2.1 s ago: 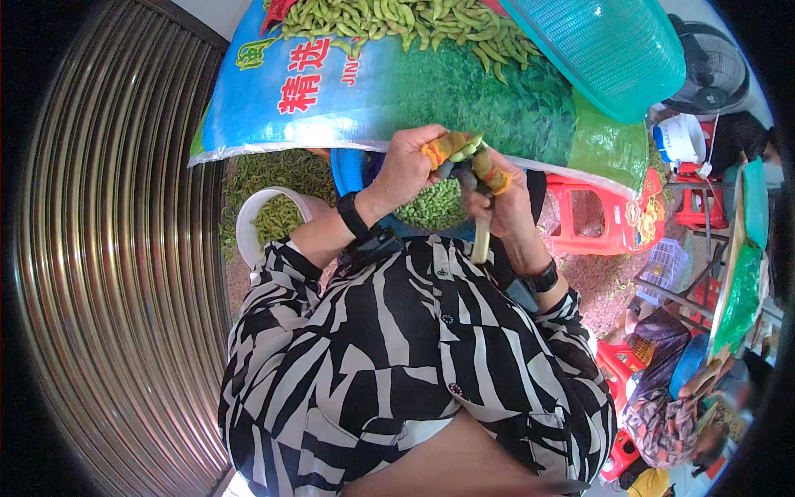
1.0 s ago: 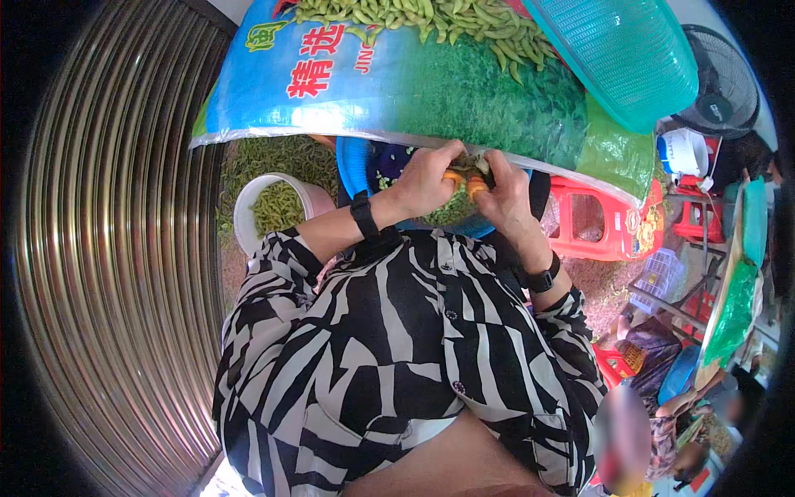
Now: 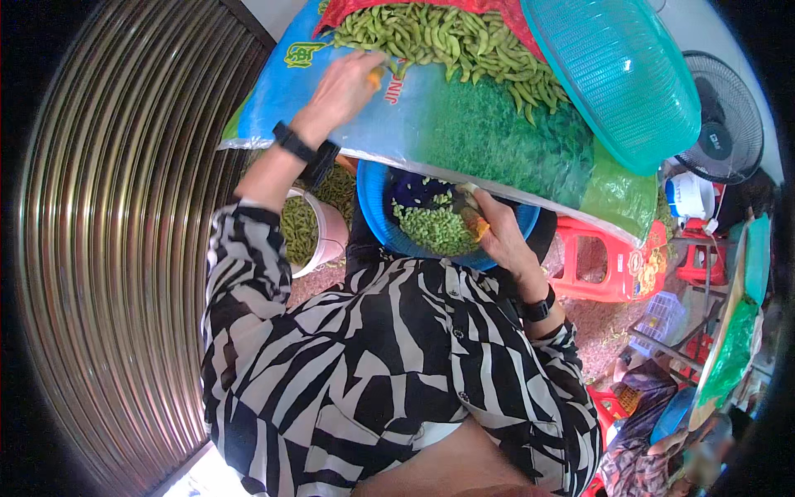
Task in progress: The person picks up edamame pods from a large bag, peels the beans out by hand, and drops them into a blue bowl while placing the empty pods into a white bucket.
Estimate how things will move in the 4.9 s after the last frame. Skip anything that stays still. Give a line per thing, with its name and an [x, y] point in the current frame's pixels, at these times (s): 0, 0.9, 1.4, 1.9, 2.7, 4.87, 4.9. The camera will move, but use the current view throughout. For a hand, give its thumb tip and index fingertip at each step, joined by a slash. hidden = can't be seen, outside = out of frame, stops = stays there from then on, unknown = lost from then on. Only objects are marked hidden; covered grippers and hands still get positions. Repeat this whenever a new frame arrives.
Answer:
small knife with cream handle: hidden [493, 253] [494, 260] [497, 268] [491, 265] [499, 246] [499, 245]
green edamame pods: hidden [485, 172] [486, 181] [488, 189] [492, 181] [486, 199] [486, 199]
left hand: [373, 77]/[384, 62] [468, 178]/[476, 172] [477, 186]/[480, 180] [480, 193]/[481, 186] [471, 175]/[488, 178] [472, 215]/[476, 192] [473, 215]/[477, 192]
right hand: [470, 215]/[463, 190] [497, 197]/[484, 162] [504, 198]/[482, 174] [512, 194]/[486, 181] [512, 190]/[484, 181] [491, 201]/[486, 194] [491, 200]/[487, 193]

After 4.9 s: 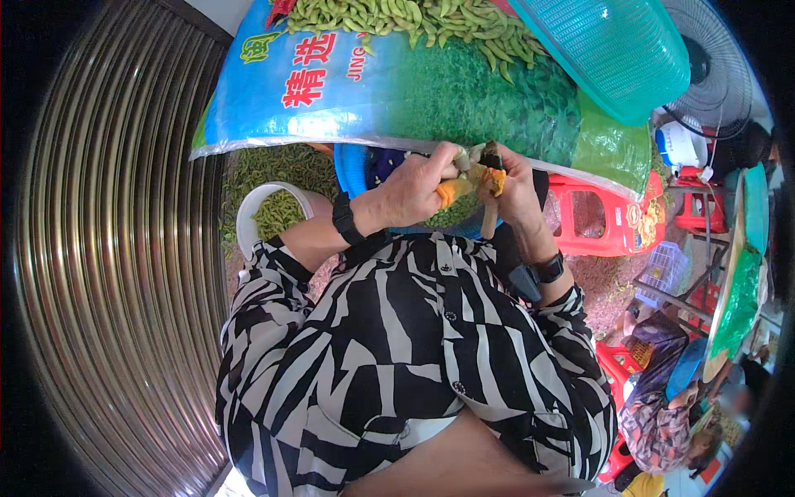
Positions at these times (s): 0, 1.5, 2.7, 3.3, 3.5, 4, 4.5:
left hand: [459, 185]/[459, 160] [312, 34]/[318, 19] [457, 149]/[468, 143] [458, 153]/[467, 150] [453, 140]/[467, 149] [455, 148]/[468, 148] [460, 164]/[470, 151]
right hand: [477, 167]/[471, 160] [477, 165]/[459, 159] [490, 165]/[470, 133] [483, 171]/[471, 142] [477, 178]/[473, 143] [484, 170]/[477, 154] [483, 168]/[474, 157]

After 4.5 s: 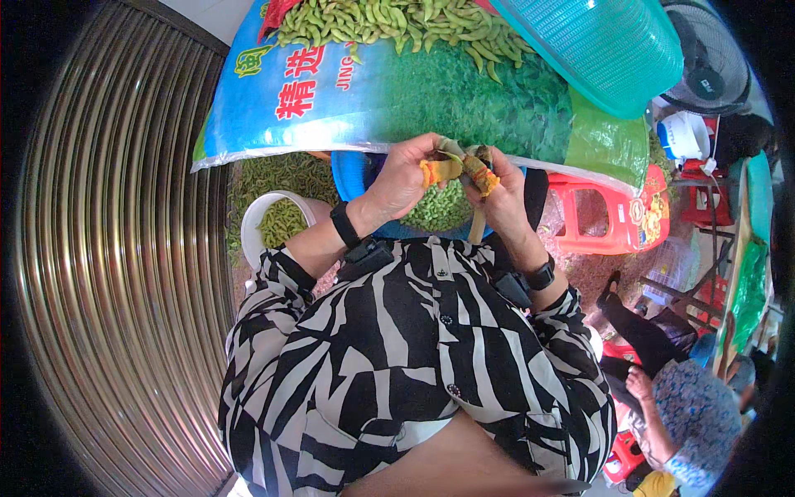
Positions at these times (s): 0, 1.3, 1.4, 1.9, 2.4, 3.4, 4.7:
small knife with cream handle: [478, 220] [489, 233] hidden hidden hidden [483, 229] [490, 240]
green edamame pods: [457, 157] [458, 171] [454, 178] [465, 162] hidden hidden hidden
green edamame pods: hidden hidden hidden hidden hidden [465, 148] [463, 168]
left hand: [451, 167]/[460, 153] [443, 156]/[457, 165] [442, 157]/[455, 168] [446, 161]/[454, 166] [317, 131]/[316, 127] [440, 157]/[458, 153] [451, 169]/[453, 158]
right hand: [474, 170]/[466, 159] [479, 189]/[460, 167] [476, 192]/[466, 163] [470, 176]/[466, 154] [468, 183]/[460, 165] [476, 176]/[466, 136] [487, 162]/[459, 157]

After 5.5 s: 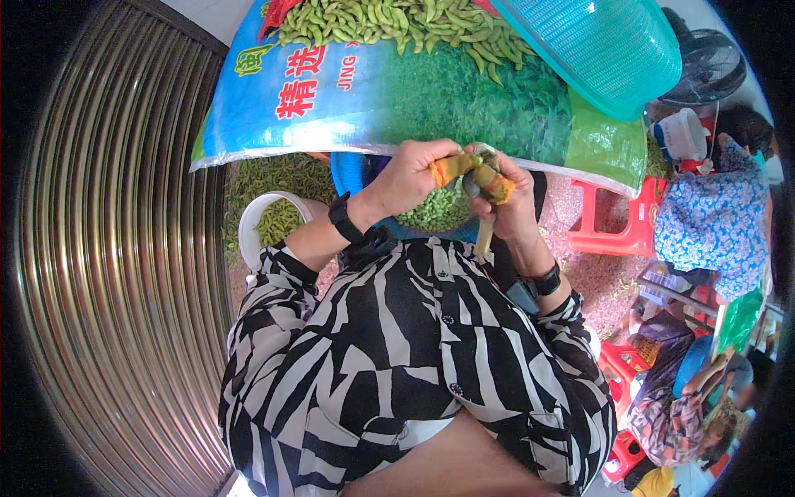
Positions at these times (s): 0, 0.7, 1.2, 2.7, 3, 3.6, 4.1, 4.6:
green edamame pods: [475, 160] [468, 167] [378, 188] hidden hidden hidden hidden hidden
green edamame pods: hidden hidden hidden [475, 138] [476, 145] [477, 155] [476, 148] [465, 163]
left hand: [451, 167]/[463, 163] [446, 173]/[453, 173] [378, 197]/[370, 192] [461, 151]/[458, 148] [460, 156]/[455, 151] [460, 162]/[457, 153] [455, 157]/[460, 160] [445, 179]/[460, 165]
right hand: [484, 167]/[470, 150] [466, 181]/[468, 160] [474, 196]/[467, 175] [495, 160]/[466, 132] [486, 166]/[466, 137] [499, 157]/[467, 150] [494, 156]/[465, 140] [472, 180]/[475, 143]

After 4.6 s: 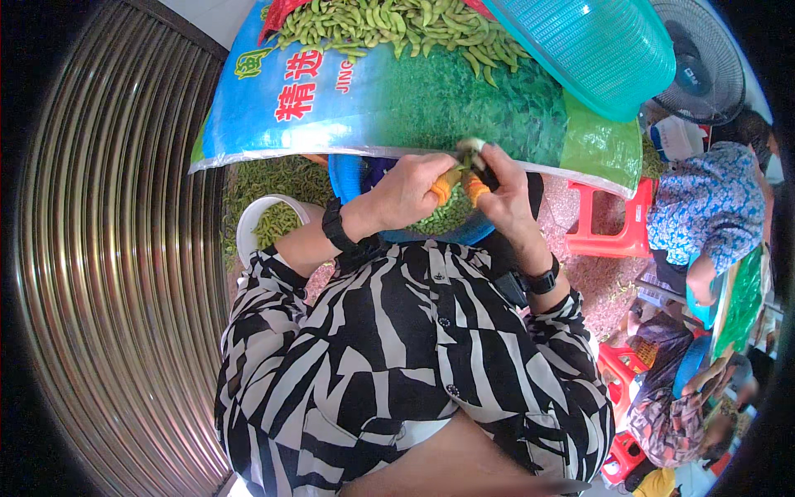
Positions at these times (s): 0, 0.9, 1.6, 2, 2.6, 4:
green edamame pods: [461, 165] [454, 181] hidden hidden hidden hidden
left hand: [441, 181]/[456, 168] [441, 188]/[449, 177] [311, 131]/[320, 121] [339, 58]/[349, 42] [446, 151]/[447, 143] [443, 157]/[456, 155]
right hand: [468, 183]/[471, 146] [465, 194]/[471, 176] [453, 191]/[449, 174] [461, 190]/[454, 171] [484, 161]/[455, 136] [487, 161]/[462, 148]

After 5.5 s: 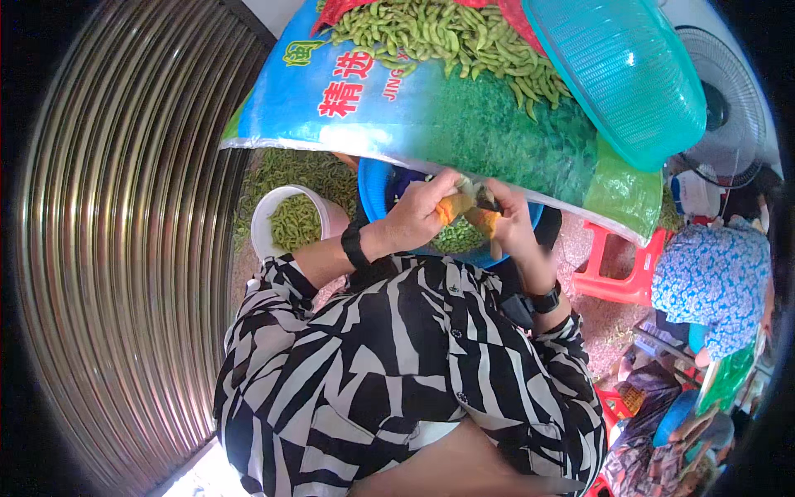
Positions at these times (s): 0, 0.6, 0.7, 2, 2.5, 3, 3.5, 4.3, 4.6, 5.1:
small knife with cream handle: [496, 246] hidden hidden [501, 258] [502, 266] [498, 263] [501, 254] hidden hidden hidden
green edamame pods: hidden [406, 69] [407, 67] [500, 171] [502, 189] [495, 180] [498, 178] [449, 218] [430, 211] hidden
left hand: [458, 198]/[463, 184] [393, 89]/[391, 80] [397, 80]/[395, 71] [473, 179]/[482, 170] [485, 177]/[492, 182] [488, 186]/[488, 180] [471, 188]/[473, 196] [444, 225]/[447, 221] [416, 218]/[407, 213] [341, 109]/[350, 93]
right hand: [475, 214]/[470, 196] [481, 221]/[479, 199] [482, 220]/[479, 199] [508, 195]/[495, 164] [520, 193]/[490, 185] [514, 185]/[488, 172] [497, 197]/[491, 175] [460, 233]/[460, 210] [464, 225]/[474, 211] [470, 214]/[472, 203]

